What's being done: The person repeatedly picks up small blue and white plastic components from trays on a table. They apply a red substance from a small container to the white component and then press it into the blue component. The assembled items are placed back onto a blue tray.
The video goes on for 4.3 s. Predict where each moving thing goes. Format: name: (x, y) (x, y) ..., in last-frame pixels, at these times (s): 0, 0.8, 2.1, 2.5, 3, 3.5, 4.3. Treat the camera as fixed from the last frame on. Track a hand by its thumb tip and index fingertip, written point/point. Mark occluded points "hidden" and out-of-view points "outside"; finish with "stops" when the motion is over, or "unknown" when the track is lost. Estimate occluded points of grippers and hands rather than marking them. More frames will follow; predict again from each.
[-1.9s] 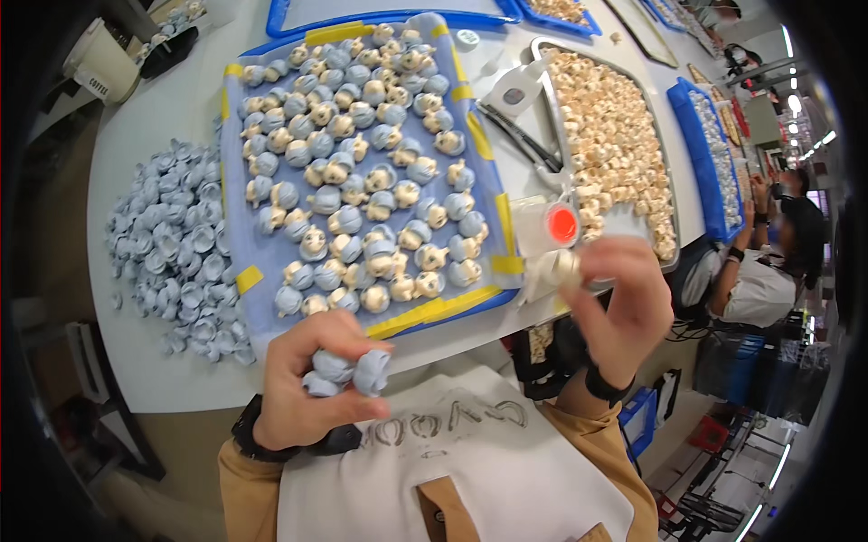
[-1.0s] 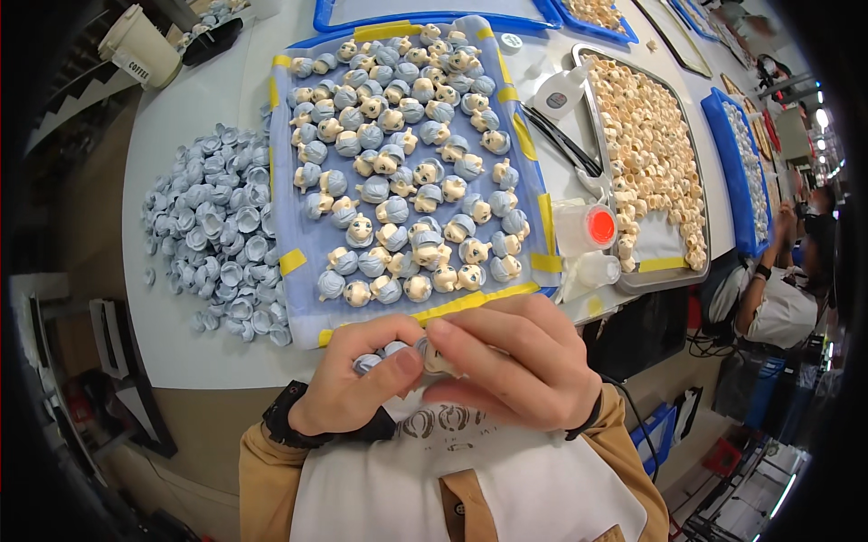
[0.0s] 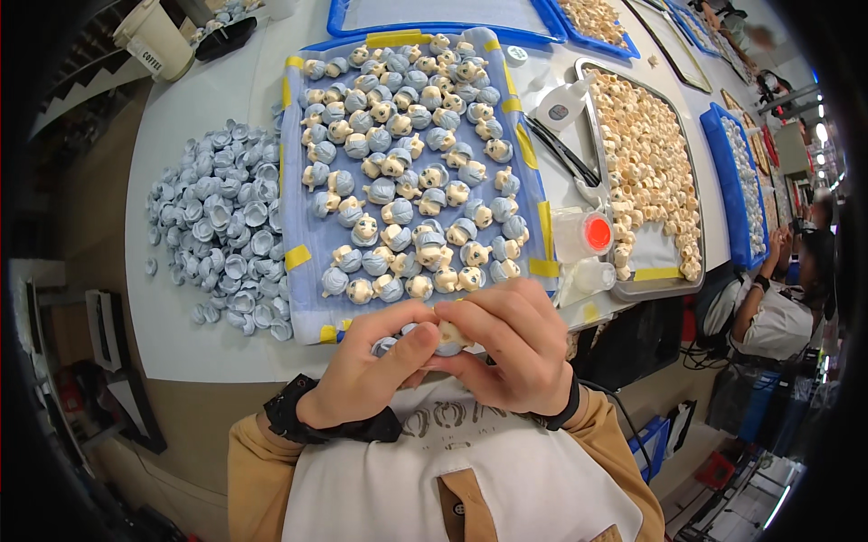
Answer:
handful of blue plastic shells: (389, 344) (314, 304) hidden hidden (205, 257) (195, 360) hidden
white doll head: (452, 336) (341, 226) hidden hidden hidden hidden hidden
white doll head: hidden hidden (473, 329) (482, 315) hidden hidden (405, 330)
white doll head: hidden hidden (310, 189) (312, 189) (250, 227) (234, 318) (353, 332)
blue plastic hair shell: (449, 348) (337, 229) hidden hidden hidden hidden hidden
left hand: (432, 332)/(445, 337) (307, 233)/(366, 256) (283, 212)/(278, 199) (297, 196)/(292, 189) (233, 241)/(225, 238) (223, 331)/(214, 327) (320, 353)/(320, 339)
right hand: (434, 361)/(451, 307) (685, 247)/(695, 217) (465, 352)/(464, 309) (477, 332)/(467, 300) (356, 147)/(356, 106) (317, 299)/(303, 246) (379, 374)/(390, 329)

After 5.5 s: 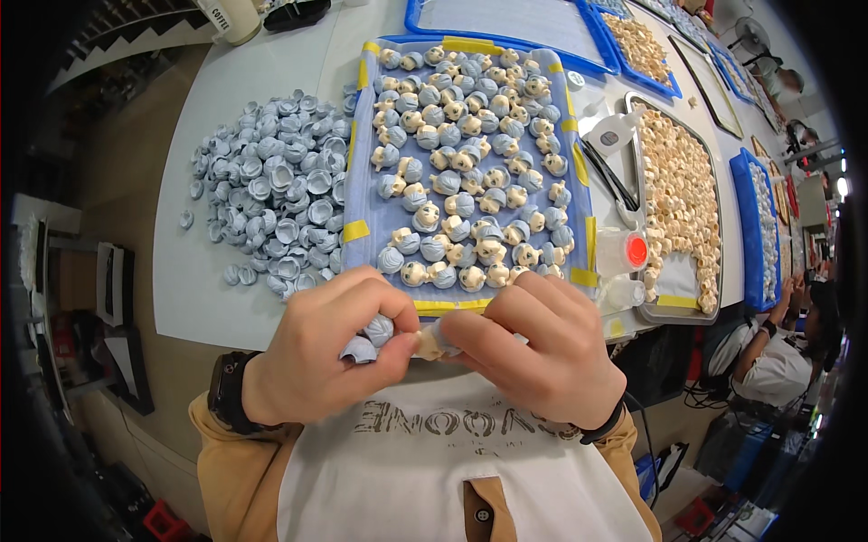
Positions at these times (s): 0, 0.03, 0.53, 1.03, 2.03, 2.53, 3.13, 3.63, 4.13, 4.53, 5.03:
handful of blue plastic shells: (366, 340) (365, 339) (369, 347) (377, 344) (389, 331) (390, 342) (416, 356) (439, 368) (413, 310) (411, 329) (422, 319)
white doll head: hidden hidden hidden hidden hidden hidden (481, 345) (491, 371) (653, 258) (641, 257) (650, 270)
white doll head: (429, 344) (429, 345) (434, 366) (442, 372) (460, 354) (443, 336) (378, 221) (384, 213) stops
blue plastic hair shell: (445, 335) (445, 336) (465, 364) (470, 369) (475, 341) (456, 332) (386, 215) (391, 207) stops
blue plastic hair shell: hidden hidden hidden hidden hidden hidden hidden hidden (435, 301) (460, 311) (467, 311)
left hand: (405, 338)/(404, 323) (405, 339)/(405, 324) (422, 361)/(413, 344) (428, 358)/(424, 347) (432, 337)/(438, 329) (438, 354)/(446, 305) (379, 228)/(372, 210) (485, 404)/(486, 378) (444, 323)/(468, 288) (451, 315)/(482, 289) (454, 305)/(479, 303)
right hand: (473, 347)/(463, 326) (471, 350)/(464, 330) (466, 394)/(468, 347) (466, 398)/(474, 352) (436, 365)/(472, 321) (447, 354)/(471, 321) (480, 368)/(466, 308) (491, 389)/(496, 353) (657, 268)/(662, 243) (645, 267)/(649, 244) (643, 285)/(661, 266)

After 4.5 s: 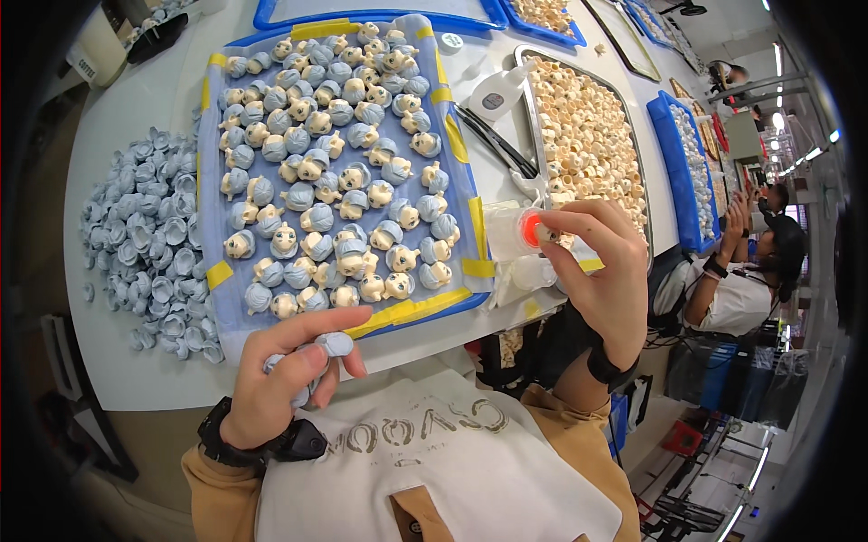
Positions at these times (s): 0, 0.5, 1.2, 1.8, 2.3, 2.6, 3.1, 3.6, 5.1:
handful of blue plastic shells: (287, 375) (290, 367) (297, 377) (222, 326) (264, 388) (292, 369) (269, 360) (251, 347) (295, 402)
white doll head: (547, 233) (558, 247) (364, 374) (256, 295) (244, 228) (244, 228) (244, 228) hidden hidden
blue plastic hair shell: (334, 344) (336, 348) (339, 366) (247, 298) hidden hidden hidden hidden hidden
left hand: (321, 354)/(357, 311) (313, 350)/(353, 331) (359, 389)/(346, 348) (263, 318)/(252, 290) (308, 403)/(330, 368) (321, 376)/(354, 347) (236, 314)/(291, 317) (226, 291)/(270, 300) (319, 425)/(315, 369)
right hand: (553, 244)/(553, 219) (553, 266)/(570, 244) (375, 403)/(362, 353) (394, 427)/(373, 342) (638, 399)/(658, 368) (582, 262)/(586, 225) (573, 255)/(576, 227) (578, 249)/(586, 224) (548, 351)/(563, 327)

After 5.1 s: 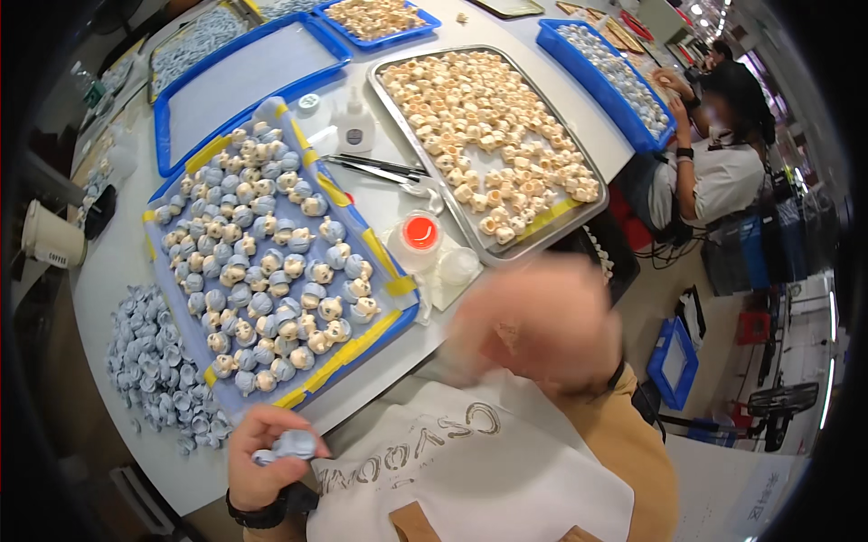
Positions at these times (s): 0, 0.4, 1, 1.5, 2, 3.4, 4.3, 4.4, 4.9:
handful of blue plastic shells: (283, 449) (293, 453) (294, 446) (268, 434) (276, 425) (257, 442) (328, 433) (326, 429) (306, 421)
white doll head: hidden (326, 442) (450, 230) (438, 229) (398, 376) hidden hidden hidden hidden
white doll head: hidden hidden hidden hidden hidden hidden (349, 423) (353, 417) (429, 316)
blue plastic hair shell: hidden hidden (327, 438) (296, 423) (314, 410) hidden hidden hidden hidden
left hand: (303, 462)/(295, 420) (326, 455)/(340, 429) (334, 459)/(334, 411) (281, 438)/(301, 404) (318, 431)/(306, 386) (230, 438)/(269, 424) (345, 439)/(358, 411) (345, 437)/(358, 410) (328, 428)/(341, 394)
right hand: (464, 340)/(457, 314) (357, 460)/(318, 431) (463, 247)/(455, 215) (445, 244)/(445, 220) (396, 389)/(390, 361) (541, 209)/(537, 181) (394, 438)/(375, 431) (378, 430)/(356, 423) (439, 328)/(416, 301)

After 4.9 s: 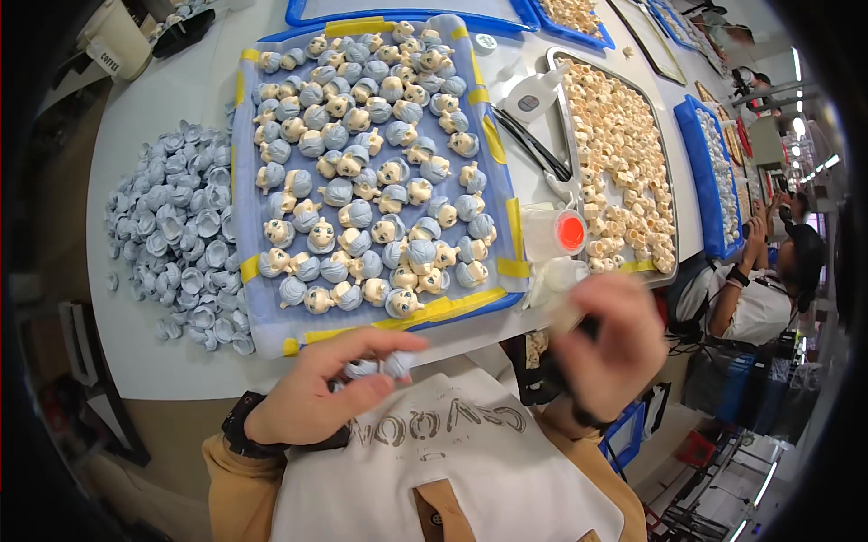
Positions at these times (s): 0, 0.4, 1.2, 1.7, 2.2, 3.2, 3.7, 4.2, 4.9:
handful of blue plastic shells: (364, 369) (338, 362) (331, 349) (355, 351) (346, 361) (272, 332) (335, 383) (332, 384) (324, 378)
white doll head: (563, 316) (583, 241) (584, 240) (477, 367) (421, 376) (298, 317) stops
white doll head: hidden hidden hidden hidden hidden (624, 263) (554, 341) (605, 260) (583, 239)
blue plastic hair shell: (399, 363) (370, 365) (367, 351) (405, 357) (400, 371) (293, 306) stops
blue plastic hair shell: hidden hidden hidden hidden hidden hidden (375, 365) (394, 366) (377, 372)
left hand: (393, 387)/(415, 352) (355, 371)/(384, 350) (355, 368)/(370, 319) (396, 381)/(410, 328) (403, 399)/(400, 338) (307, 336)/(285, 287) (397, 393)/(400, 338) (386, 378)/(400, 340) (382, 397)/(368, 339)
right hand: (558, 329)/(570, 299) (589, 251)/(594, 226) (586, 253)/(597, 231) (485, 376)/(503, 353) (418, 411)/(416, 355) (621, 270)/(624, 253) (554, 345)/(557, 333) (598, 283)/(611, 253) (590, 253)/(591, 230)

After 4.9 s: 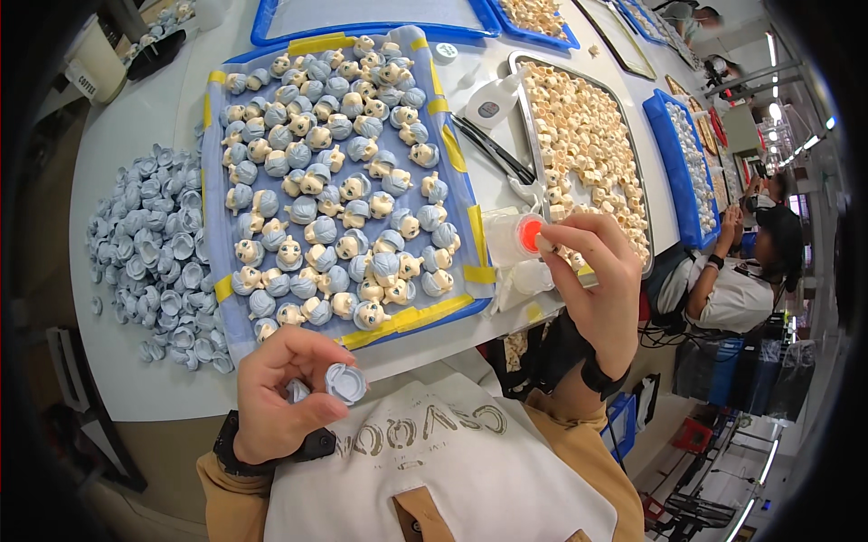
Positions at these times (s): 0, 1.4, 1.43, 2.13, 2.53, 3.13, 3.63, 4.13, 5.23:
white doll head: (547, 241) (368, 370) (371, 369) (289, 319) (302, 262) stops
white doll head: hidden hidden hidden hidden (571, 261) (415, 421) (549, 280) (543, 237) (392, 368)
blue plastic hair shell: (346, 383) (359, 381) (363, 382) (299, 320) hidden hidden hidden hidden hidden
blue plastic hair shell: hidden hidden hidden hidden (261, 338) (386, 405) (358, 389) (339, 375) (375, 366)
left hand: (351, 407)/(337, 352) (344, 368)/(339, 301) (342, 361)/(338, 292) (290, 336)/(298, 314) (256, 312)/(262, 252) (393, 441)/(411, 399) (344, 405)/(373, 353) (320, 388)/(342, 337) (358, 371)/(374, 339)
right hand: (555, 255)/(552, 232) (367, 400)/(361, 344) (363, 395)/(360, 338) (600, 276)/(600, 253) (580, 274)/(578, 252) (420, 425)/(418, 412) (546, 299)/(562, 265) (541, 246)/(551, 224) (404, 386)/(404, 359)

